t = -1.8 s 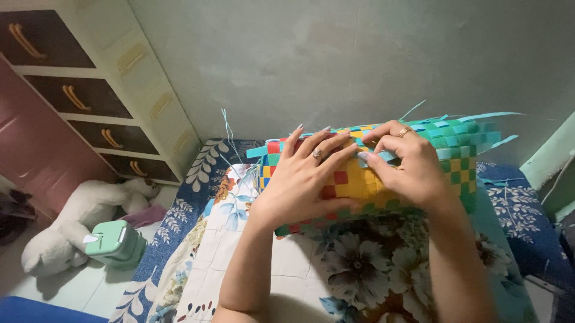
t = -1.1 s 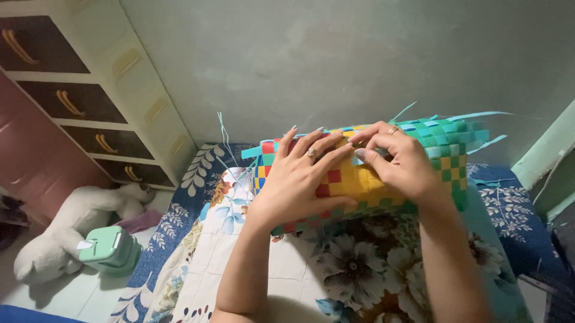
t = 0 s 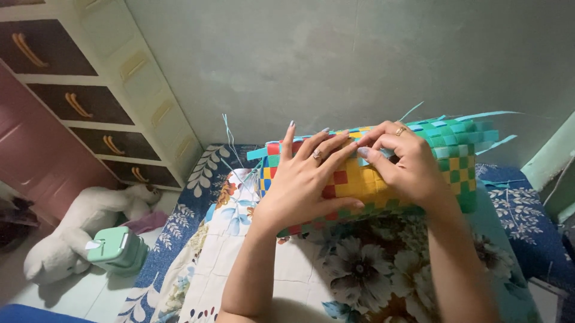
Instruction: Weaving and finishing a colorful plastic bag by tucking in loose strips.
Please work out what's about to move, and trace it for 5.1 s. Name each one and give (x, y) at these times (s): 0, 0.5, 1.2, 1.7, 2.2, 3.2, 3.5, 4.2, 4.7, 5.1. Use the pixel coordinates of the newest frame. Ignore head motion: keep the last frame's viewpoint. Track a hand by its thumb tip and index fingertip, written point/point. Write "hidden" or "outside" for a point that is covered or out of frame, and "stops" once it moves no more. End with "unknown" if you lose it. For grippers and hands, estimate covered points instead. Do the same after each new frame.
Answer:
light blue plastic strip: (372, 157) (377, 157) (380, 156) (377, 154) (369, 152) (349, 151) (348, 150) (328, 156) (317, 150) (346, 151)
left hand: (362, 206)/(355, 142) (361, 208)/(355, 143) (358, 205)/(345, 142) (360, 197)/(344, 140) (361, 194)/(347, 141) (350, 153)/(326, 163) (343, 150)/(328, 163) (303, 140)/(312, 165) (275, 131)/(287, 159) (327, 140)/(327, 145)
right hand: (365, 152)/(370, 160) (364, 156)/(370, 161) (364, 153)/(374, 161) (362, 149)/(367, 156) (379, 145)/(381, 151) (354, 150)/(364, 161) (354, 148)/(364, 160) (352, 147)/(362, 145) (353, 148)/(357, 145) (372, 159)/(369, 172)

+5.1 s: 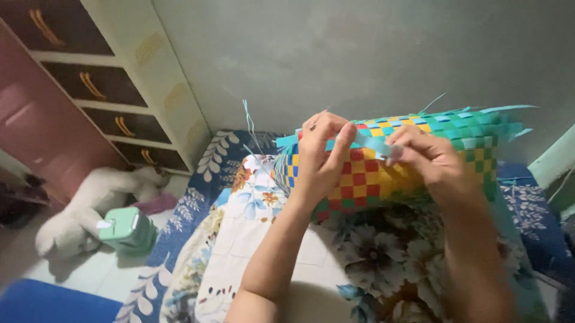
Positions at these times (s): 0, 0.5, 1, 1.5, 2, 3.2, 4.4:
light blue plastic strip: (370, 143) (366, 149) (372, 134) (378, 135) (379, 135) (386, 145) (378, 158)
left hand: (352, 130)/(352, 136) (355, 130)/(350, 135) (348, 123)/(345, 124) (351, 128)/(348, 129) (351, 130)/(349, 132) (357, 136)/(353, 138) (368, 206)/(358, 133)
right hand: (396, 153)/(392, 166) (371, 153)/(379, 159) (387, 137)/(389, 145) (393, 139)/(392, 142) (392, 140)/(392, 142) (389, 139)/(397, 146) (389, 163)/(395, 163)

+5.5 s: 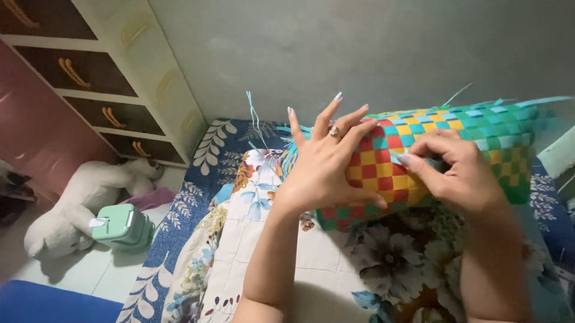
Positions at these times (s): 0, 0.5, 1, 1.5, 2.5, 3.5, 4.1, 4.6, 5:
colorful woven plastic bag: (409, 164) (405, 160) (415, 161) (429, 149) (437, 160) (422, 159) (404, 160) (395, 165) (396, 160)
light blue plastic strip: (399, 157) (400, 158) (414, 146) (401, 131) (368, 140) (376, 147) (360, 147) (359, 154) (356, 148)
left hand: (383, 210)/(375, 125) (380, 207)/(376, 124) (391, 203)/(381, 121) (392, 183)/(383, 117) (358, 124)/(342, 148) (340, 102)/(332, 113) (338, 107)/(327, 117) (325, 102)/(326, 115) (323, 100)/(325, 113)
right hand: (411, 164)/(410, 162) (409, 158)/(415, 163) (402, 137)/(415, 140) (387, 125)/(396, 130) (413, 118)/(418, 108) (380, 139)/(395, 159) (356, 140)/(367, 155) (356, 152)/(369, 162) (354, 140)/(367, 152)

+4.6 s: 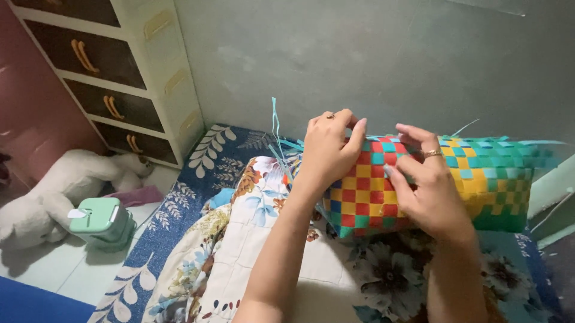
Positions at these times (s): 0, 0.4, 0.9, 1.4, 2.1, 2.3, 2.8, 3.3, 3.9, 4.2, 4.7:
colorful woven plastic bag: (422, 186) (423, 182) (422, 180) (430, 184) (444, 190) (446, 188) (452, 186) (459, 196) (443, 185) (443, 183) (420, 161)
light blue plastic strip: (389, 171) (385, 166) (383, 165) (395, 170) (402, 175) (396, 171) (379, 171) (383, 179) (364, 170) (372, 168) (329, 128)
left hand: (364, 121)/(358, 133) (364, 118)/(359, 131) (369, 119)/(361, 133) (366, 121)/(355, 133) (371, 122)/(365, 137) (373, 122)/(363, 135) (371, 122)/(362, 134) (380, 133)/(359, 142) (370, 128)/(348, 143) (366, 167)/(348, 175) (315, 113)/(328, 100)
right hand: (387, 169)/(397, 180) (385, 159)/(394, 172) (378, 160)/(391, 167) (404, 168)/(410, 168) (402, 167)/(413, 175) (395, 161)/(410, 172) (395, 167)/(406, 173) (389, 173)/(406, 162) (389, 162)/(398, 163) (377, 152)/(391, 154) (388, 152)/(396, 159)

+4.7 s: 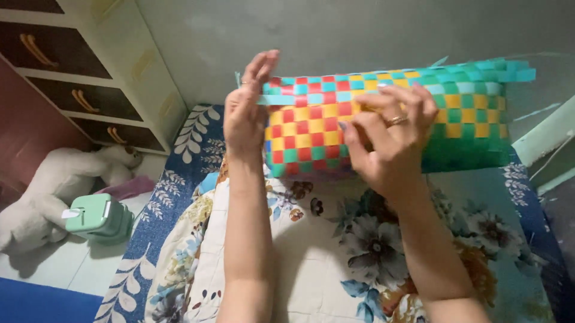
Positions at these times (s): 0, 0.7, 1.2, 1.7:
colorful woven plastic bag: (382, 124) (383, 131) (385, 129) (385, 111)
light blue plastic strip: (277, 100) (282, 96) (269, 91) (282, 61)
left hand: (256, 85)/(269, 66) (262, 90)/(246, 93) (364, 169)/(374, 91) (370, 110)/(360, 42)
right hand: (344, 119)/(354, 126) (429, 95)/(443, 87) outside/(552, 125) (503, 122)/(504, 113)

